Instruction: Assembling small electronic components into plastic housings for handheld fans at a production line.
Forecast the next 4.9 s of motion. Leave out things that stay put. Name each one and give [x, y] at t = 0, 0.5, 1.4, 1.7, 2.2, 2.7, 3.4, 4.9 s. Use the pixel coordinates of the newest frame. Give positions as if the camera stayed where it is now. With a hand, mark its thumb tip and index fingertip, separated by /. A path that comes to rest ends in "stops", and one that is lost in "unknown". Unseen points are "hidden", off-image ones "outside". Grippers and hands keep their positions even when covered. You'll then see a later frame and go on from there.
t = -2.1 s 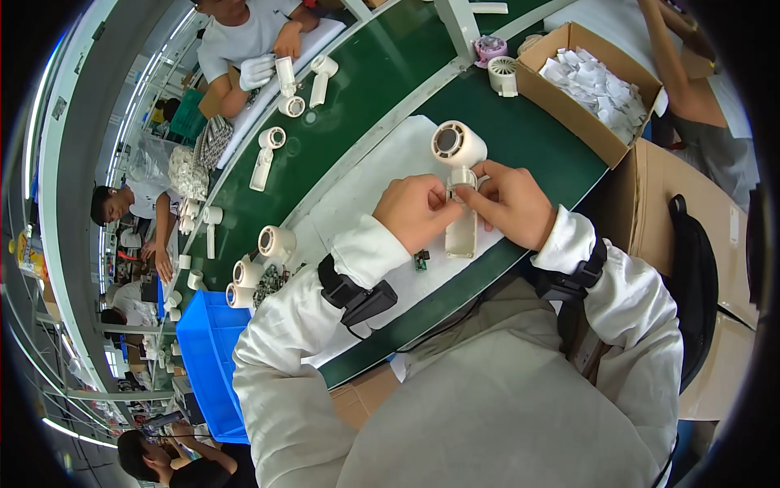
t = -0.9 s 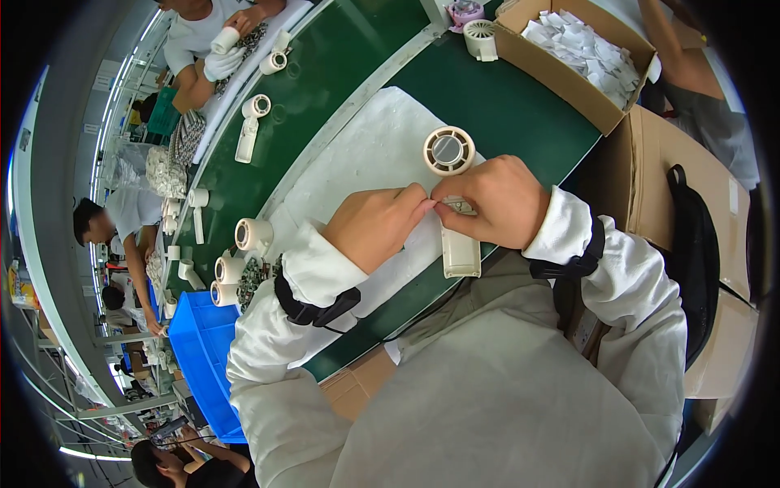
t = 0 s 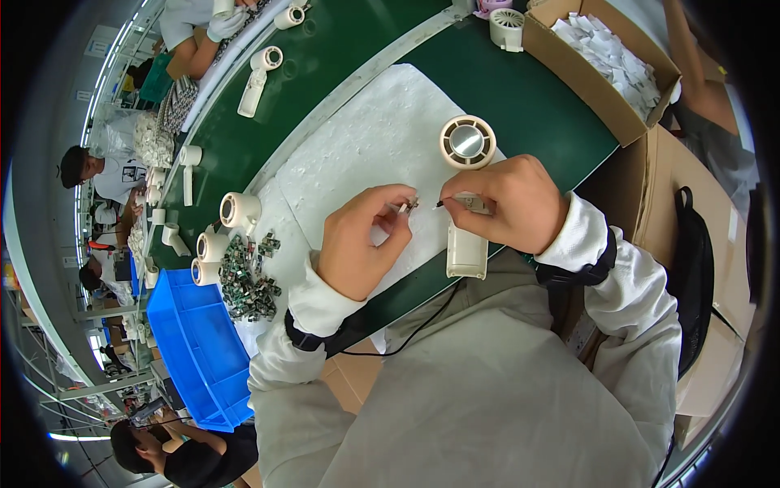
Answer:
cream handheld fan housing: [468, 195] [479, 201] [489, 200] [487, 199] [485, 200] [484, 206] [481, 195] [478, 177]
small green circuit board: [408, 205] [436, 212] [431, 206] [435, 206] [435, 203] [438, 217] [430, 208] [452, 169]
left hand: [409, 223]/[411, 192] [425, 215]/[433, 191] [436, 225]/[437, 198] [430, 221]/[440, 190] [430, 218]/[441, 192] [433, 225]/[447, 206] [436, 209]/[448, 191] [446, 199]/[450, 162]
right hand: [458, 209]/[452, 199] [468, 215]/[460, 204] [474, 211]/[466, 201] [470, 213]/[462, 201] [470, 213]/[463, 200] [470, 216]/[466, 202] [474, 224]/[449, 208] [470, 187]/[470, 179]

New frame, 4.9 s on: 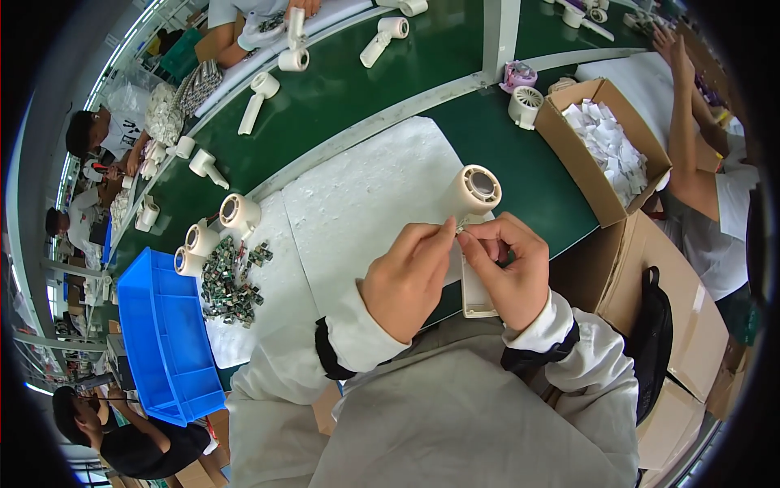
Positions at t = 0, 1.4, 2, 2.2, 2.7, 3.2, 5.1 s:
cream handheld fan housing: [477, 238] [305, 96] [350, 74] stops
small green circuit board: [459, 228] hidden [332, 85] stops
cream handheld fan housing: [257, 100] [257, 100] [297, 64] [290, 68] [373, 111] [452, 260] [459, 265]
left hand: [442, 251]/[453, 219] [300, 104]/[280, 107] [292, 100]/[272, 91] [292, 98]/[276, 91] [337, 144]/[346, 143] [432, 269]/[429, 243] [241, 266]/[230, 250]
right hand: [465, 244]/[466, 237] [453, 252]/[452, 245] [463, 243]/[462, 235] [464, 243]/[463, 236] [459, 250]/[456, 233] [451, 255]/[439, 229] [461, 264]/[458, 255]

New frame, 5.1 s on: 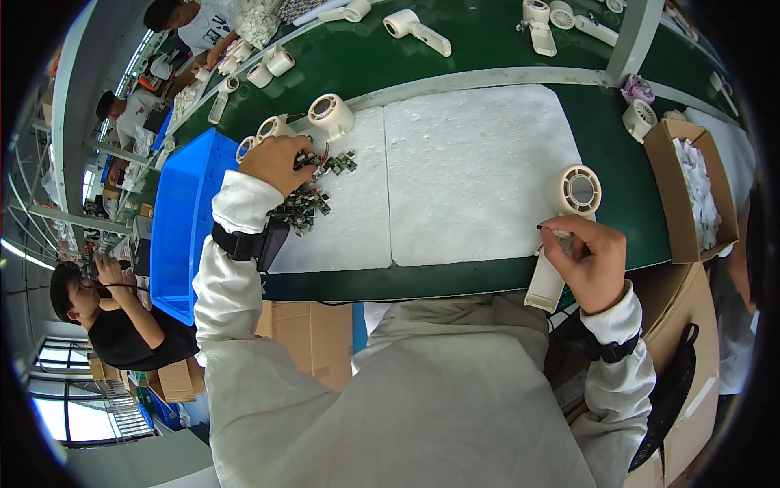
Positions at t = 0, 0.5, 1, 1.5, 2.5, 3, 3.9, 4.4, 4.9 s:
small green circuit board: hidden [339, 149] [525, 214] [533, 235] [535, 238] [535, 249] [534, 230] stops
left hand: [312, 172]/[305, 153] [336, 161]/[336, 142] [515, 219]/[529, 205] [524, 237]/[537, 222] [522, 235]/[540, 224] [524, 246]/[543, 237] [524, 230]/[540, 219] [523, 236]/[544, 222] [517, 236]/[542, 219]
right hand: [549, 240]/[550, 229] [549, 240]/[550, 230] [550, 247]/[550, 236] [553, 251]/[553, 243] [555, 252]/[551, 243] [547, 253]/[546, 240] [547, 258]/[546, 242] [556, 250]/[555, 236] [555, 244]/[557, 232]

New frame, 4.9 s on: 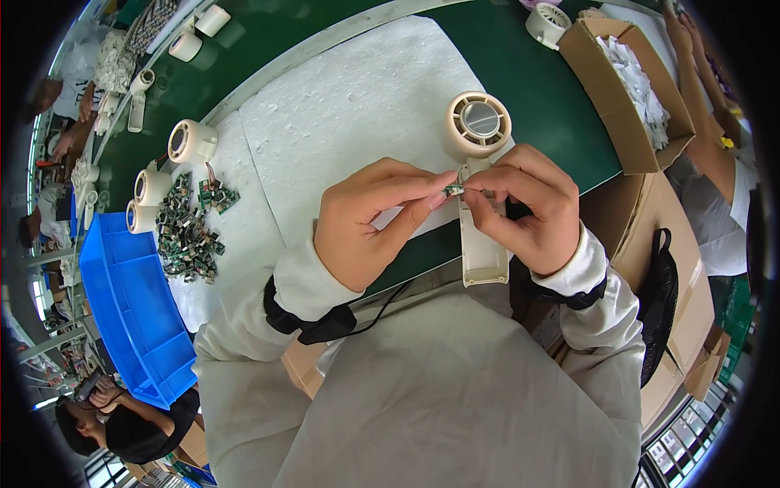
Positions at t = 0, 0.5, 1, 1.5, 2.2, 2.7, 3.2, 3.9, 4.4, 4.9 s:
cream handheld fan housing: [481, 189] [512, 199] [532, 197] [430, 28] outside stops
small green circuit board: [453, 189] [457, 192] [469, 174] [365, 30] hidden hidden hidden hidden hidden hidden
cream handheld fan housing: outside outside outside outside outside outside [405, 162] [420, 191] [437, 198] [438, 199]
left hand: [427, 206]/[452, 178] [430, 211]/[454, 182] [440, 198]/[468, 161] [375, 45]/[385, 29] outside outside [362, 176]/[355, 154] [385, 200]/[370, 185] [385, 234]/[380, 221] [239, 183]/[227, 177]
right hand: [478, 199]/[475, 187] [472, 211]/[476, 201] [478, 196]/[483, 189] [486, 170]/[501, 151] [435, 209]/[451, 184] [459, 193]/[475, 156] [466, 188]/[469, 117] [414, 197]/[402, 173] [420, 211]/[415, 199] [424, 215]/[419, 205]

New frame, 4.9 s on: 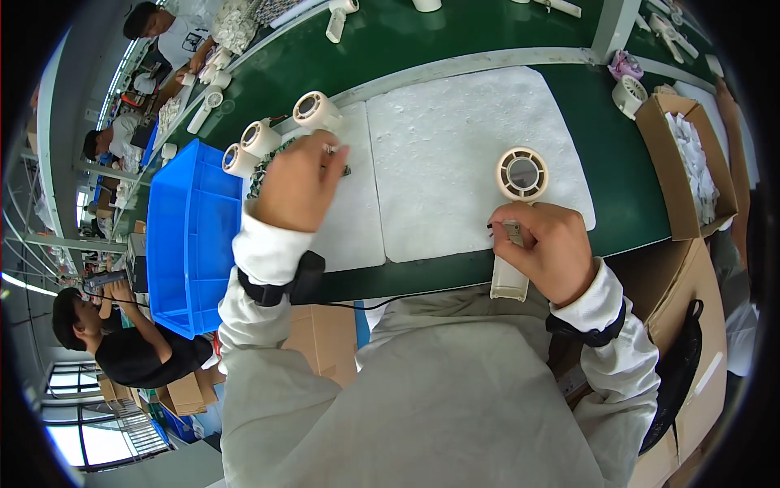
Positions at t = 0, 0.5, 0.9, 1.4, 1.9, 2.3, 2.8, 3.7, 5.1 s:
cream handheld fan housing: [516, 223] [517, 218] [524, 213] [526, 205] [527, 211] [527, 215] [526, 216] [520, 212] [535, 200]
small green circuit board: hidden hidden [491, 190] [495, 188] [499, 197] [499, 209] [500, 210] [498, 199] [514, 194]
left hand: [348, 160]/[337, 153] [308, 159]/[301, 148] [476, 204]/[490, 179] [483, 206]/[496, 185] [483, 213]/[497, 191] [484, 219]/[501, 204] [487, 221]/[502, 211] [488, 212]/[500, 196] [489, 216]/[505, 194]
right hand: [502, 233]/[500, 222] [499, 227]/[495, 215] [511, 218]/[506, 204] [518, 213]/[516, 198] [518, 217]/[517, 204] [518, 224]/[517, 204] [517, 227]/[518, 213] [511, 250]/[501, 222] [526, 213]/[529, 203]

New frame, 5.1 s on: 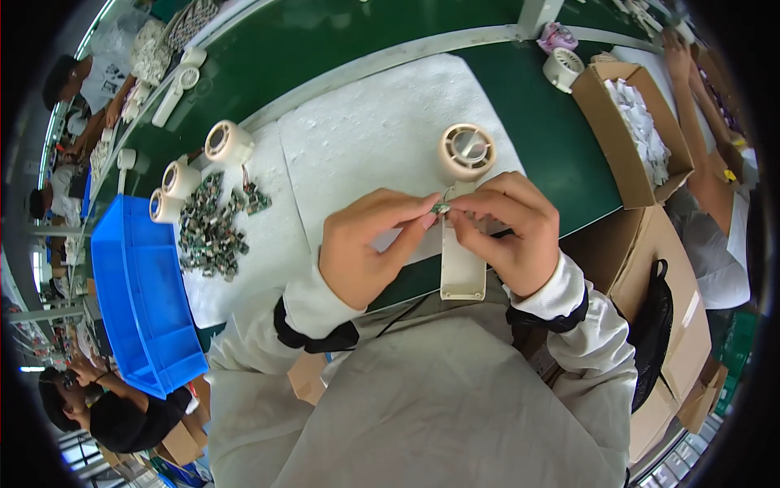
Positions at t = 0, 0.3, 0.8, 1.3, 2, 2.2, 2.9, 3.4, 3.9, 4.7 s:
cream handheld fan housing: [464, 211] [481, 222] [503, 207] outside outside outside outside outside outside hidden
small green circuit board: [440, 209] [457, 218] [427, 186] hidden hidden hidden [378, 0] [378, 0] [378, 0] hidden
cream handheld fan housing: hidden outside outside outside outside outside [461, 194] [445, 230] [453, 228] [475, 214]
left hand: [420, 229]/[433, 204] [424, 241]/[441, 213] [420, 198]/[431, 163] [325, 31]/[317, 36] outside outside/[399, 5] [418, 232]/[395, 228] [406, 216]/[399, 208] [407, 235]/[405, 223] [334, 231]/[337, 211]
right hand: [459, 219]/[460, 209] [453, 236]/[456, 229] [475, 200]/[473, 187] [467, 205]/[463, 186] [468, 192]/[468, 183] [474, 188]/[474, 177] [465, 195]/[452, 156] [444, 218]/[436, 197] [445, 229]/[449, 217] [462, 229]/[460, 220]

